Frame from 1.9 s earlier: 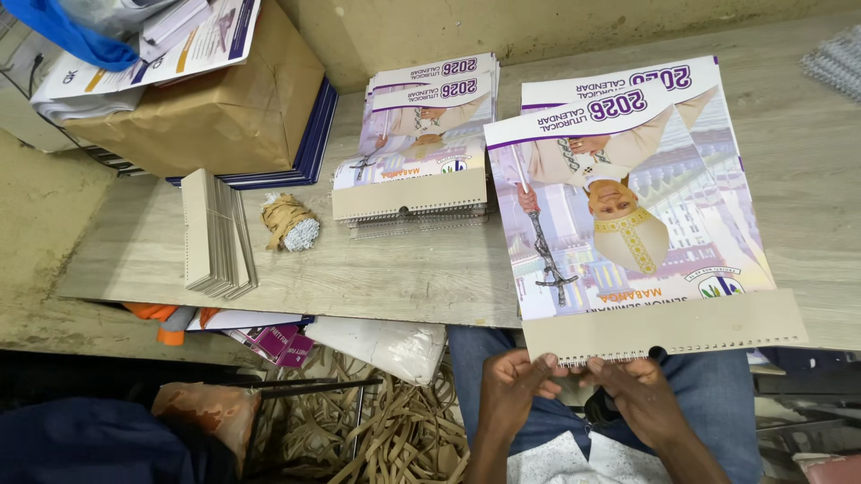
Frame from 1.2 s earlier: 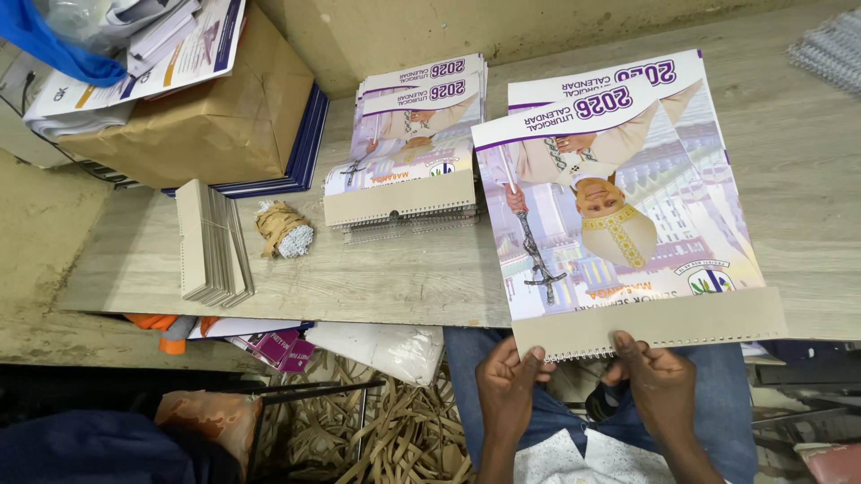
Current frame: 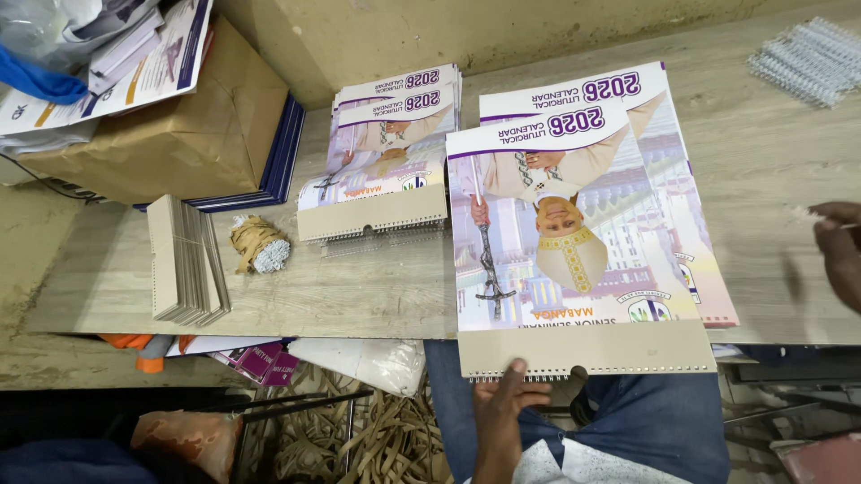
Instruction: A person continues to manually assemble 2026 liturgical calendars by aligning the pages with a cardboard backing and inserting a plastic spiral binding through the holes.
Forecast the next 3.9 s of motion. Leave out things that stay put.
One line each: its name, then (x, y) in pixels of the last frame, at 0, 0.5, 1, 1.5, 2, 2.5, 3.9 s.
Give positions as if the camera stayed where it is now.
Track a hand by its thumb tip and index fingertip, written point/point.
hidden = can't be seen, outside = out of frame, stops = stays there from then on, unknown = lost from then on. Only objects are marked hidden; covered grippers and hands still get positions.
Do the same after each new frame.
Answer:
2026 liturgical calendar: (565, 242) (567, 246) (569, 248) (576, 246) (573, 243) (580, 246) (355, 197)
punched cardboard strip: (585, 350) (585, 347) (584, 351) (590, 349) (587, 348) (595, 350) (352, 252)
white spiral binding: (805, 214) (633, 379) (637, 373) (662, 368) (660, 367) (671, 365) (406, 256)
white spiral binding: (518, 378) (525, 379) (524, 382) (526, 381) (522, 378) (528, 381) (325, 268)
left hand: (524, 371)/(527, 376) (583, 360)/(599, 384) (605, 376)/(609, 386) (604, 376)/(609, 385) (613, 371)/(617, 384) (624, 371)/(632, 383) (313, 248)/(323, 267)
right hand: (823, 221)/(810, 214) (626, 393)/(617, 392) (615, 376)/(622, 358) (650, 375)/(658, 393) (679, 368)/(670, 380) (697, 366)/(676, 377) (410, 249)/(418, 273)

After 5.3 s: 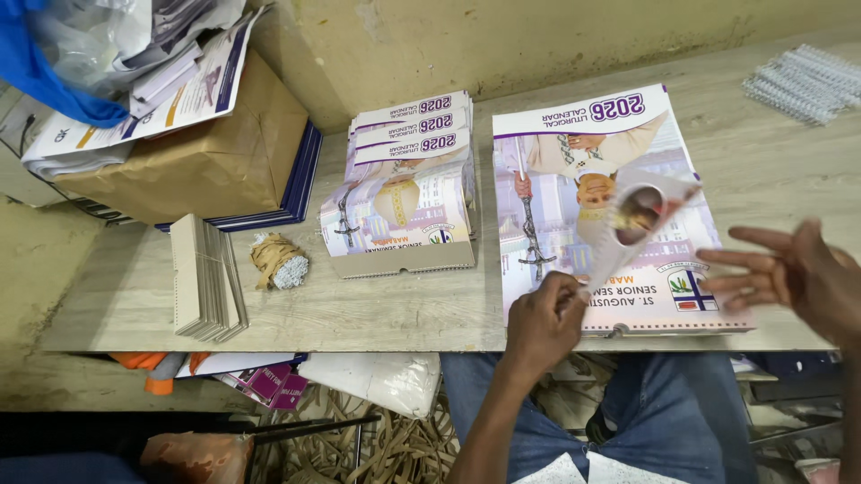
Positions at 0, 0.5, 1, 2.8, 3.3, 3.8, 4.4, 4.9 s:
2026 liturgical calendar: (612, 212) (649, 191) (670, 95) (603, 252) (602, 250) (608, 242) stops
punched cardboard strip: hidden hidden hidden hidden hidden (700, 301) (631, 340) (629, 340)
left hand: (585, 303)/(578, 297) (550, 259)/(519, 234) (566, 200)/(546, 181) (531, 360)/(539, 372) (534, 356)/(543, 367) (530, 352)/(549, 360) (516, 362)/(536, 377) (525, 362)/(538, 377)
right hand: (809, 230)/(734, 233) (750, 190)/(756, 158) (828, 185)/(859, 153) unknown

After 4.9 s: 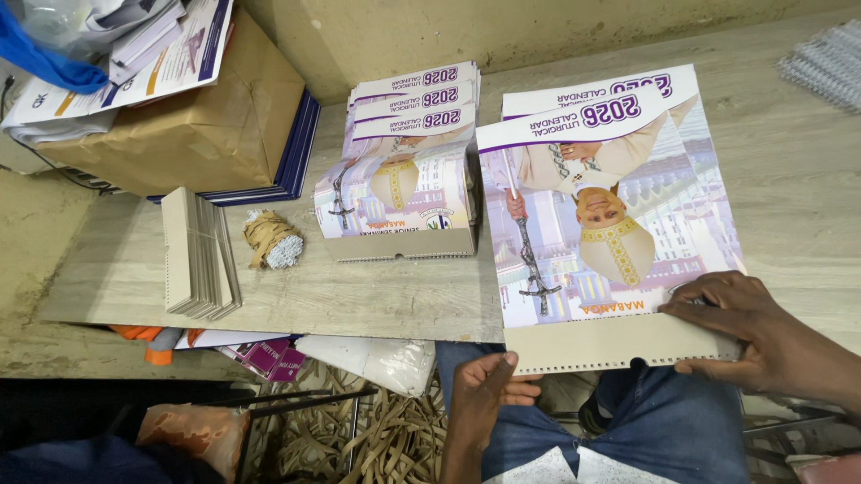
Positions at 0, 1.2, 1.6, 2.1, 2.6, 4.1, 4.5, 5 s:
punched cardboard strip: (627, 342) (639, 355) stops
bunch of white spiral bindings: hidden (753, 150) (753, 150) (749, 167) (786, 207) (754, 220) stops
white spiral binding: hidden hidden hidden hidden hidden (834, 204) (842, 226) outside
white spiral binding: hidden hidden hidden hidden hidden outside (860, 194) outside
right hand: (686, 379)/(660, 318) (770, 128)/(803, 156) (785, 111)/(801, 117) (737, 199)/(777, 181) (812, 198)/(795, 205) (850, 194)/(840, 203) (837, 217)/outside outside

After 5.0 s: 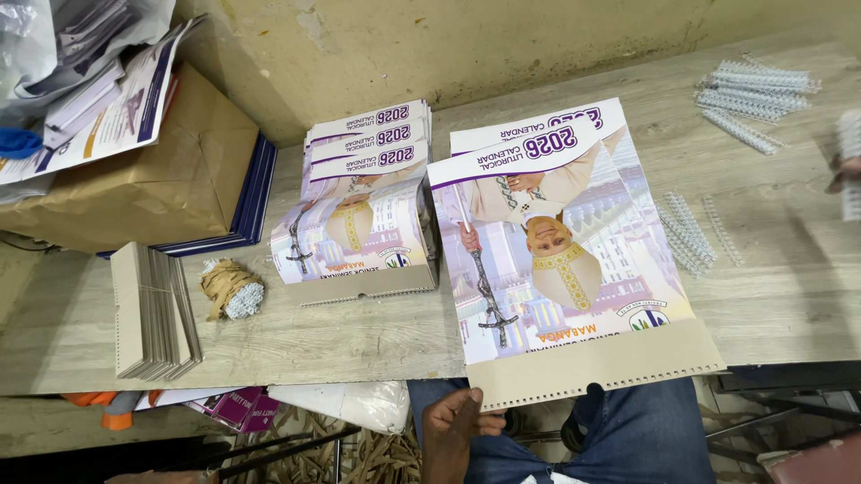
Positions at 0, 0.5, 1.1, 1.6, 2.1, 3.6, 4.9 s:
2026 liturgical calendar: (562, 258) (554, 256) (555, 251) (555, 257) (556, 254) (542, 254) (553, 252)
punched cardboard strip: (595, 364) (589, 362) (599, 352) (602, 353) (599, 351) (572, 360) (574, 356)
white spiral binding: (850, 188) (773, 218) (524, 402) (523, 401) (538, 390) (509, 395) (512, 390)
white spiral binding: (722, 230) (722, 230) (722, 230) (722, 230) (722, 230) (705, 258) (650, 369)
white spiral binding: (850, 145) (791, 161) stops
left hand: (479, 396)/(493, 403) (474, 399)/(486, 403) (484, 393)/(493, 389) (494, 396)/(504, 393) (500, 400)/(503, 403) (533, 387)/(539, 404) (596, 383)/(601, 399)
right hand: (773, 195)/(776, 190) (774, 209)/(814, 201) (555, 415)/(536, 398) (545, 421)/(519, 400) (542, 394)/(530, 415) (726, 274)/(701, 264) (626, 380)/(615, 395)

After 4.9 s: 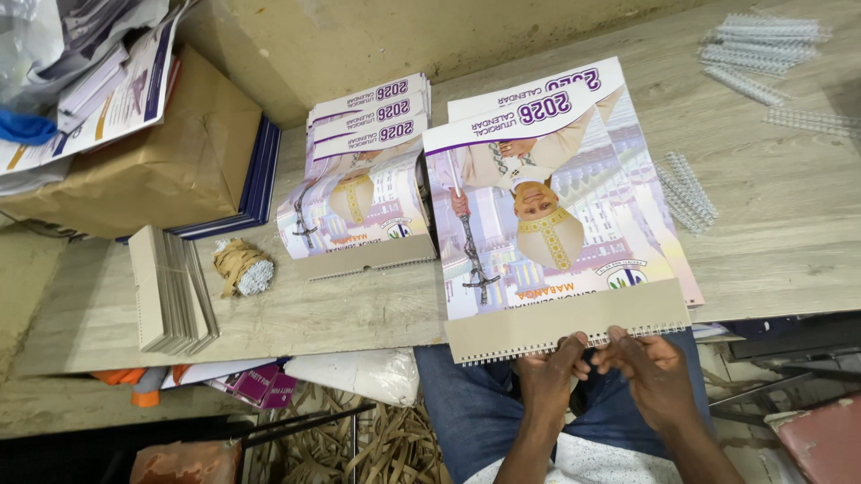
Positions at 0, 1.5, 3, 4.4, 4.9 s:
2026 liturgical calendar: (546, 222) (524, 230) (365, 202) stops
2026 liturgical calendar: hidden hidden (551, 199) (549, 229) (568, 244)
punched cardboard strip: (568, 321) (538, 326) (373, 261) stops
white spiral binding: (509, 355) (465, 357) hidden hidden hidden
white spiral binding: (640, 332) (606, 359) hidden hidden hidden
left hand: (587, 346)/(593, 361) (423, 353)/(403, 349) (575, 320)/(562, 318) (513, 341)/(533, 336) (582, 388)/(566, 369)
right hand: (618, 344)/(608, 359) (603, 350)/(607, 409) (516, 441)/(507, 434) unknown

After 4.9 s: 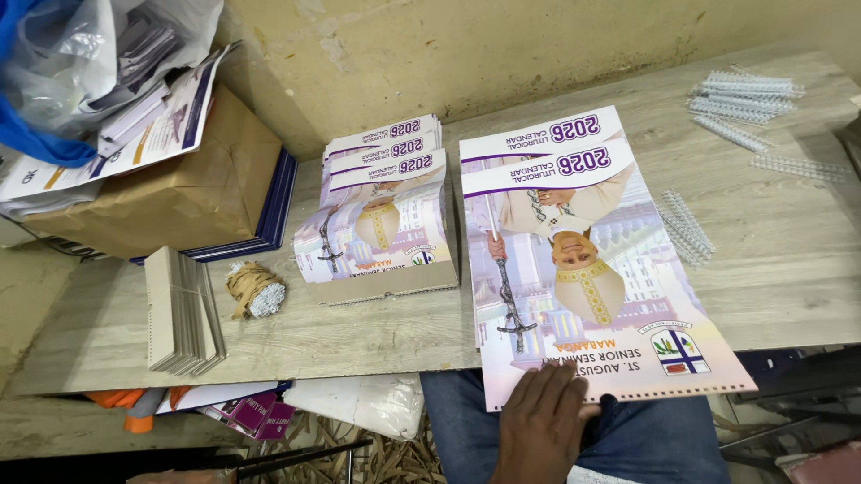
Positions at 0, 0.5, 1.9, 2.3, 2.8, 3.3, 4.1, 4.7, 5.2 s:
punched cardboard strip: hidden (670, 327) (620, 385) (619, 382) (620, 384) (616, 379) (635, 369) (633, 351) (624, 353)
white spiral binding: (799, 168) (799, 168) (771, 167) (775, 169) (798, 245) (594, 350) (544, 409) (556, 402) (557, 398)
left hand: (601, 411)/(584, 392) (497, 389)/(510, 390) (498, 402)/(498, 396) (499, 402)/(504, 405) (500, 402)/(506, 397) (510, 397)/(516, 410) (529, 406)/(526, 390) (540, 397)/(548, 399) (549, 393)/(555, 402)

